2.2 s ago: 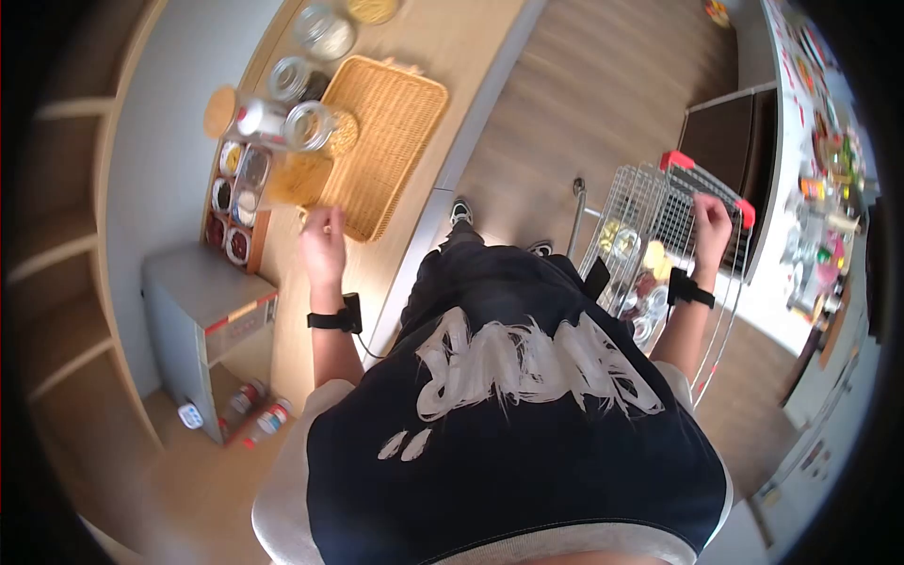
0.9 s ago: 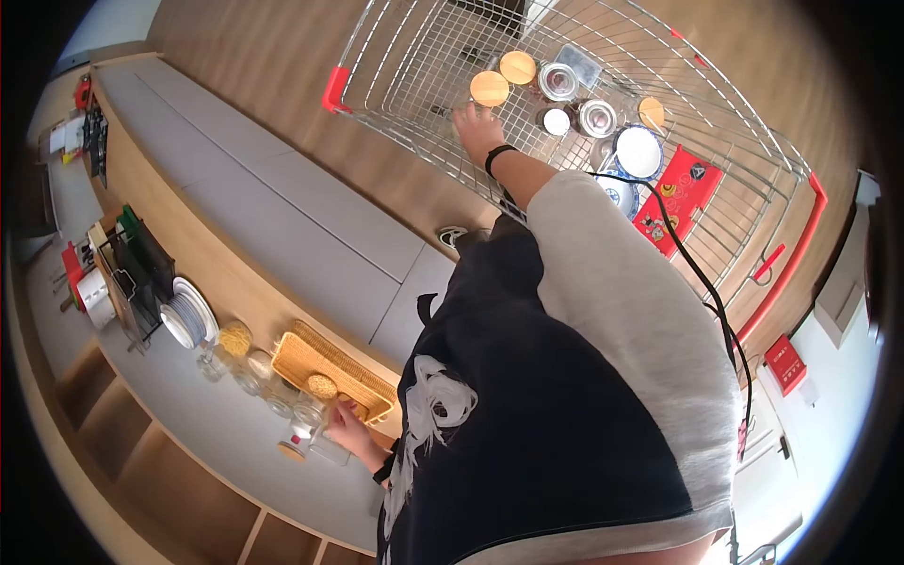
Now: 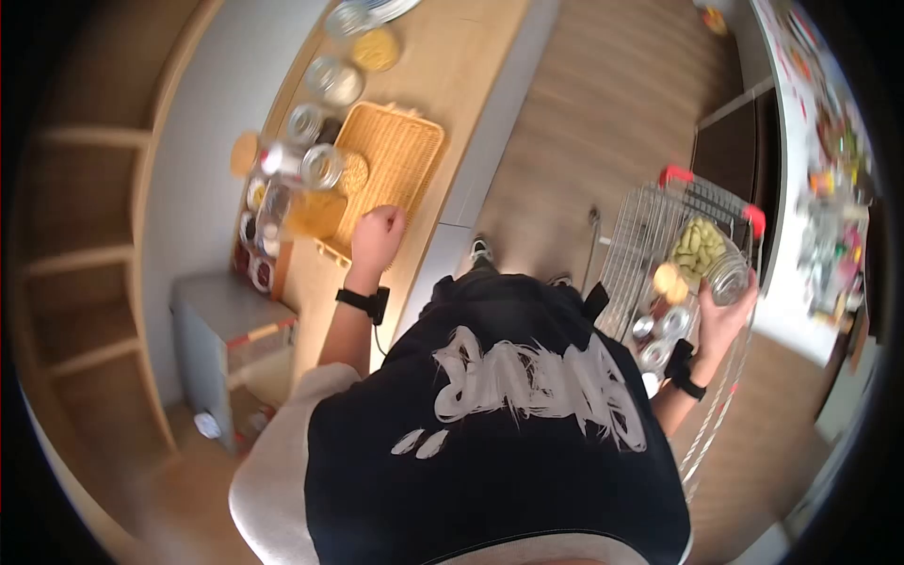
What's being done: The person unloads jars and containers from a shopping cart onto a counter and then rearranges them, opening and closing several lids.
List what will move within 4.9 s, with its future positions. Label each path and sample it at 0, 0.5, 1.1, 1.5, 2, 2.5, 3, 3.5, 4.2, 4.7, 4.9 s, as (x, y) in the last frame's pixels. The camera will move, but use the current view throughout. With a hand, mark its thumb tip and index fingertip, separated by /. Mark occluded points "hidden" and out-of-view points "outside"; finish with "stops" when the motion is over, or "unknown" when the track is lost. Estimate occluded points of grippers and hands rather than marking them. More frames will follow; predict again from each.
clip-top glass jar of pale green pods: (709, 258) (408, 102) (359, 125) stops
wooden-lidded jar of red beans: (665, 278) (665, 278) (665, 278) (665, 278) (665, 278) (665, 277) (662, 282) (716, 315) (414, 230) (326, 226) (328, 226)
left hand: (397, 210)/(393, 218) (369, 229)/(370, 238) (354, 255)/(355, 263) (387, 218)/(387, 217) (438, 210)/(432, 216) (439, 231)/(431, 240) (435, 232)/(427, 241) (478, 214)/(469, 215) (424, 275)/(376, 203) (345, 236)/(293, 220) (347, 231)/(296, 219)
right hand: (707, 280)/(751, 267) (401, 112)/(404, 55) (342, 138)/(334, 97) (526, 90)/(532, 64) (683, 315)/(693, 322) (658, 281)/(673, 279) (654, 285)/(673, 283) (710, 330)/(740, 329) (416, 267)/(368, 186) (606, 200)/(606, 174) (665, 258)/(668, 246)

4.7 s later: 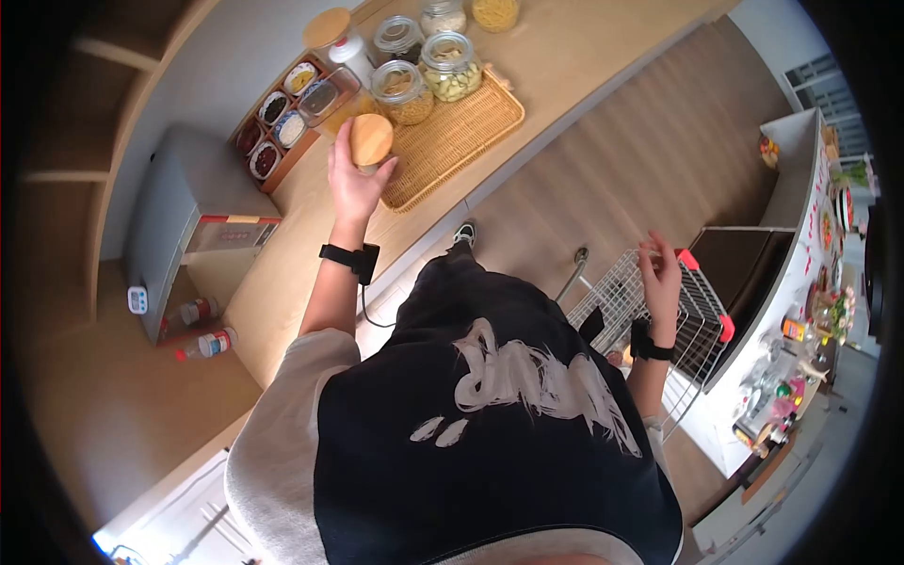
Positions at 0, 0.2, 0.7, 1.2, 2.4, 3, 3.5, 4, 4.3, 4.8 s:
wooden-lidded jar of red beans: (371, 144) (369, 146) (349, 147) (388, 150) (364, 150) stops
clip-top glass jar of red peanuts: (614, 372) (614, 372) (614, 372) (614, 372) (697, 343) (488, 118) (421, 132) (416, 129) (413, 130) (419, 133)
left hand: (395, 164)/(353, 121) (395, 160)/(352, 121) (386, 156)/(343, 129) (444, 133)/(457, 104) (442, 163)/(454, 149) (354, 175)/(347, 156) (364, 168)/(340, 146) (363, 165)/(346, 144) (368, 165)/(351, 144) (393, 154)/(397, 123)
right hand: (641, 253)/(650, 231) (651, 321)/(656, 312) (610, 403)/(619, 404) (617, 370)/(631, 388) (699, 372)/(721, 375) (492, 134)/(483, 66) (421, 148)/(397, 100) (416, 145)/(407, 90) (416, 149)/(428, 99) (699, 348)/(687, 349)

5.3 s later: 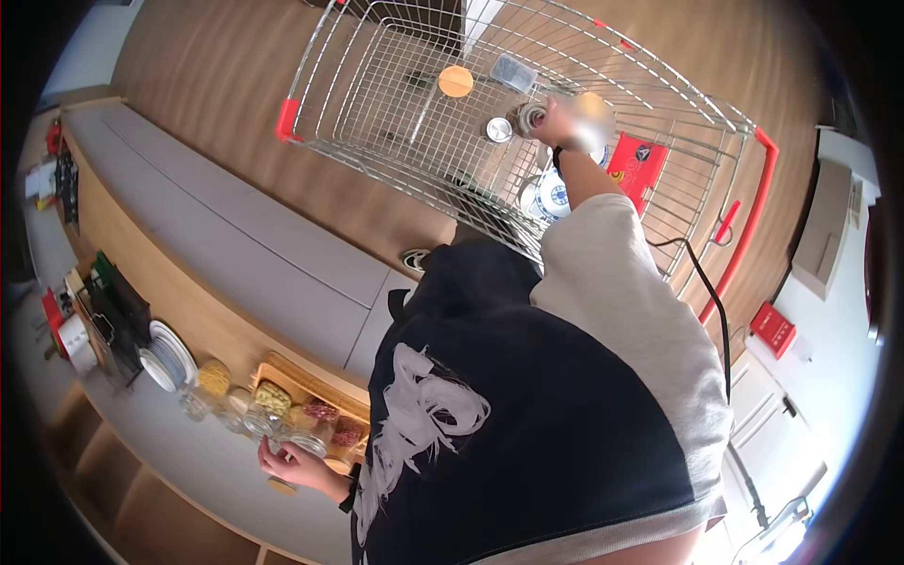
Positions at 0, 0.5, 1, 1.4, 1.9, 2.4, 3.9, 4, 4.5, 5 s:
clip-top glass jar of red dates: (531, 120) (529, 112) (521, 100) (306, 214) (242, 426) (268, 422) (274, 405) stops
small dark jar with steel lid: (497, 130) (497, 130) (497, 130) (497, 130) hidden hidden (491, 130) (491, 128) (482, 132) (368, 172)
left hand: (280, 446)/(263, 436) (293, 445)/(280, 435) (290, 433)/(280, 423) (300, 436)/(293, 432) (329, 462)/(319, 462) (326, 459)/(317, 459) (318, 408)/(316, 400) (318, 414)/(314, 407) (300, 410)/(298, 403) (264, 350)/(239, 335)
right hand: (531, 128)/(553, 98) (536, 136)/(528, 97) (532, 121)/(555, 79) (366, 192)/(362, 110) (245, 426)/(206, 397) (270, 426)/(243, 426) (496, 127)/(506, 108) (491, 135)/(502, 111) (478, 141)/(488, 119) (370, 203)/(353, 140)

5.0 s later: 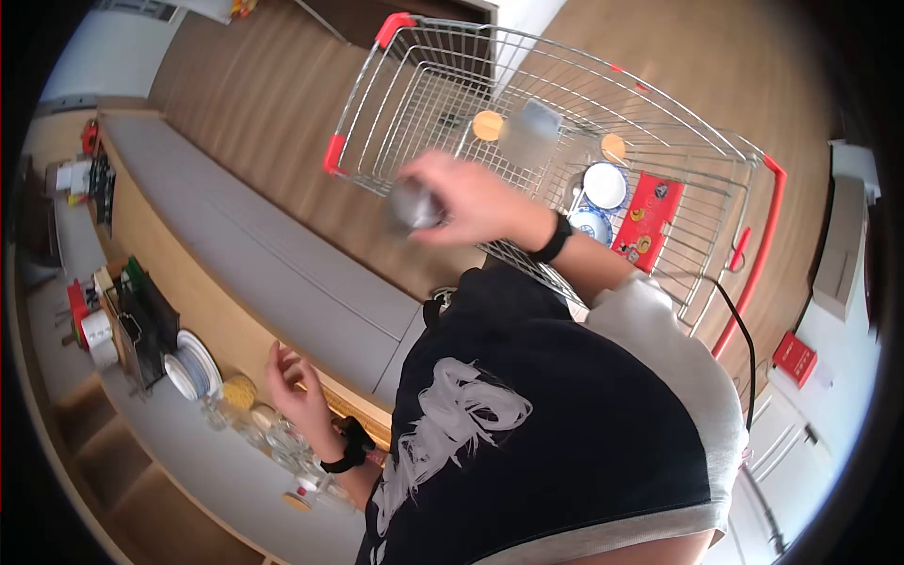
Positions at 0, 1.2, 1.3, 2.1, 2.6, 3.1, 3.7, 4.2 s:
small dark jar with steel lid: (418, 205) (304, 421) (301, 411) (249, 376) (245, 377) (249, 386) stops
wooden-lidded jar of beige pieces: (487, 126) (474, 130) (470, 124) (162, 262) (206, 346) (218, 352) (224, 365) (224, 365)
left hand: (306, 361)/(282, 345) (314, 421)/(279, 427) (310, 410)/(274, 418) (253, 379)/(231, 387) (243, 370)/(236, 394) (246, 373)/(245, 400) (247, 366)/(242, 365) (240, 332)/(241, 327)
right hand: (420, 231)/(408, 175) (477, 139)/(485, 108) (473, 134)/(485, 103) (163, 257)/(119, 231) (206, 350)/(181, 350) (220, 354)/(199, 360) (209, 324)/(198, 323) (316, 67)/(350, 79)

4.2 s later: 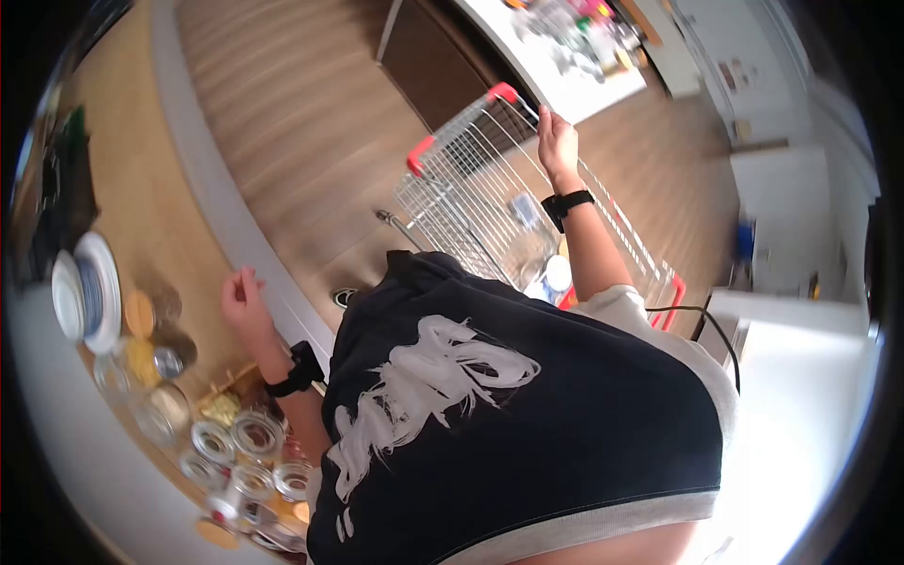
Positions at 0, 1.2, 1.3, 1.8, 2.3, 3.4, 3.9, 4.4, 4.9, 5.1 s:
clear jar with wooden lid: (559, 255) (559, 255) (559, 255) (559, 249) (583, 243) (586, 78) (606, 96) stops
clear rectangular plastic container: (525, 210) (525, 210) (525, 210) (525, 210) (525, 210) (525, 210) (525, 210) (524, 205) (512, 211) (497, 225)
left hand: (245, 269)/(244, 265) (375, 267)/(364, 255) (381, 265)/(370, 255) (370, 282)/(361, 277) (360, 284)/(356, 275) (316, 354)/(312, 347) (318, 332)/(310, 326) (342, 318)/(335, 316) (340, 331)/(335, 331) (350, 327)/(345, 322)
right hand: (542, 108)/(540, 129) (544, 219)/(547, 215) (555, 222)/(558, 219) (557, 241)/(571, 245) (582, 244)/(597, 239) (573, 84)/(590, 75) (555, 200)/(557, 197) (537, 214)/(546, 203) (521, 220)/(530, 209) (503, 228)/(511, 218)

